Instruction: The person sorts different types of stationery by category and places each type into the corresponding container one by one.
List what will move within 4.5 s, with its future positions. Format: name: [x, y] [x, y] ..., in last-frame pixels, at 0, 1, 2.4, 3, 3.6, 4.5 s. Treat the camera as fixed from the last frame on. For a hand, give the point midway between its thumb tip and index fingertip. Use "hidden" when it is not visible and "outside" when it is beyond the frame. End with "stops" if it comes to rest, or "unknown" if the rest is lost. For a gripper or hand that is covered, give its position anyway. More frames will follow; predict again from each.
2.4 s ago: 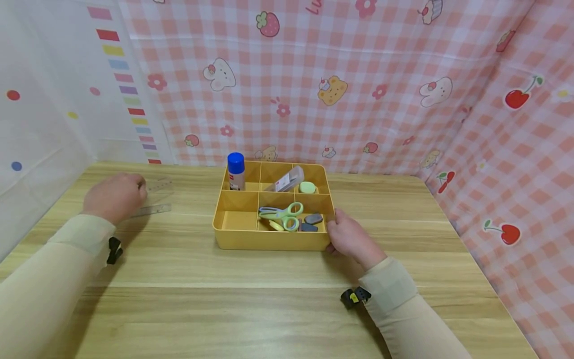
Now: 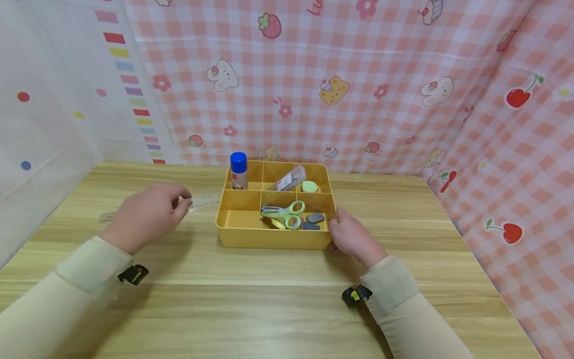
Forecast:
clear plastic ruler: [199, 202] [225, 215] [234, 221] [236, 211] [236, 215] [238, 220]
left hand: [195, 203] [224, 217] [235, 223] [237, 211] [234, 215] [236, 216]

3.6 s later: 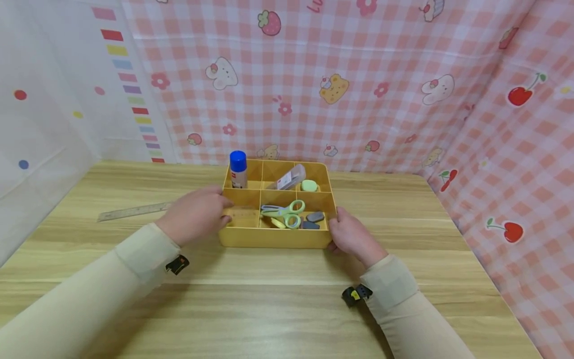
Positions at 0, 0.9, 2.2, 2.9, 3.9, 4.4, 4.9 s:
steel ruler: [135, 211] [135, 211] [146, 209] [146, 210] [146, 211] [145, 208] [156, 190]
left hand: [233, 215] [236, 215] [146, 208] [139, 213] [137, 216] [141, 212] [162, 194]

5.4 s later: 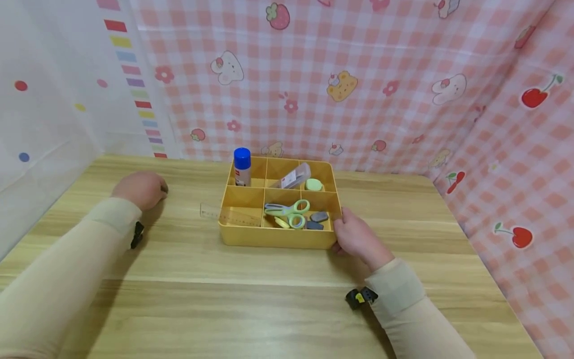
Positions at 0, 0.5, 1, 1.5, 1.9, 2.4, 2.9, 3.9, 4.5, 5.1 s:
steel ruler: hidden hidden hidden hidden hidden hidden [175, 156] [173, 157] [204, 183] [222, 200]
left hand: [170, 192] [170, 195] [172, 191] [174, 189] [174, 183] [179, 172] [178, 157] [159, 145] [190, 176] [201, 188]

